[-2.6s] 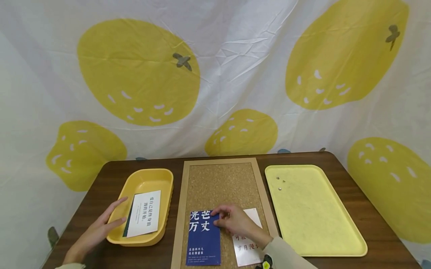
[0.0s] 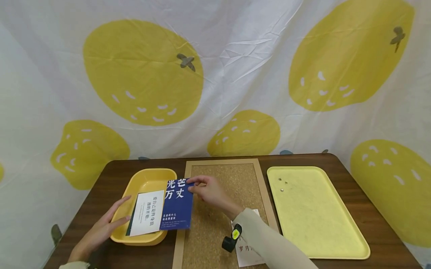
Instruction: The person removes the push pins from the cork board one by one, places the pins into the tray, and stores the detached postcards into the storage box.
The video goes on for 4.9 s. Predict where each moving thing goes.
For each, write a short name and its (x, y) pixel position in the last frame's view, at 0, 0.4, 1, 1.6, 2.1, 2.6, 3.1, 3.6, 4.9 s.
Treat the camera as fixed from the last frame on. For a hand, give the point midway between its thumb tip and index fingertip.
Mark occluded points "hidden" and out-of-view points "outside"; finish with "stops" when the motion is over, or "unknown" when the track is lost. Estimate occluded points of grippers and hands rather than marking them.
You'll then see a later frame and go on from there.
blue postcard with white Chinese characters: (177, 204) (172, 201) (168, 200) (161, 201) (153, 204) (149, 209) stops
right hand: (191, 183) (188, 181) (183, 180) (177, 181) (168, 183) (163, 188) stops

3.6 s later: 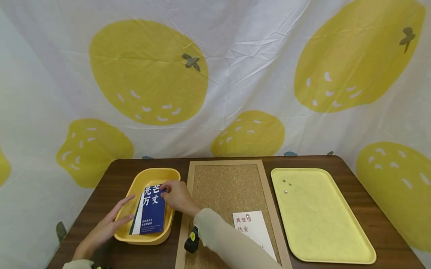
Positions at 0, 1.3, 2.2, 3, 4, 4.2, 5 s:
right hand: (166, 189) (167, 188) (167, 188) (166, 190) (180, 186) (187, 186) (213, 197)

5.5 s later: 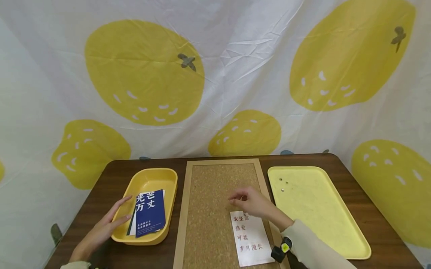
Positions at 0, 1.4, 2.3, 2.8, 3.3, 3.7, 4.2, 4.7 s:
left hand: (140, 201) (140, 201) (138, 196) (154, 194) (178, 199) (199, 207) (223, 229) (243, 246)
right hand: (231, 198) (245, 209) stops

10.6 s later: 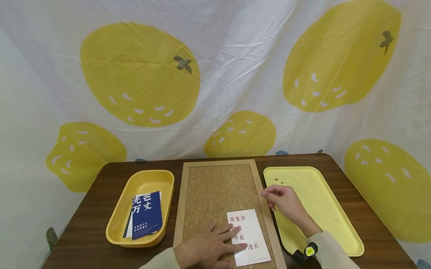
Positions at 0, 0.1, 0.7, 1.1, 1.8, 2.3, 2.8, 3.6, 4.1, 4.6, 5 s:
silver push pin: (263, 194) (265, 194) (279, 190) (282, 191) (286, 193) (284, 197) stops
right hand: (262, 191) (265, 190) (278, 187) (282, 187) (286, 189) (285, 188) (286, 188) (264, 195) (251, 204) stops

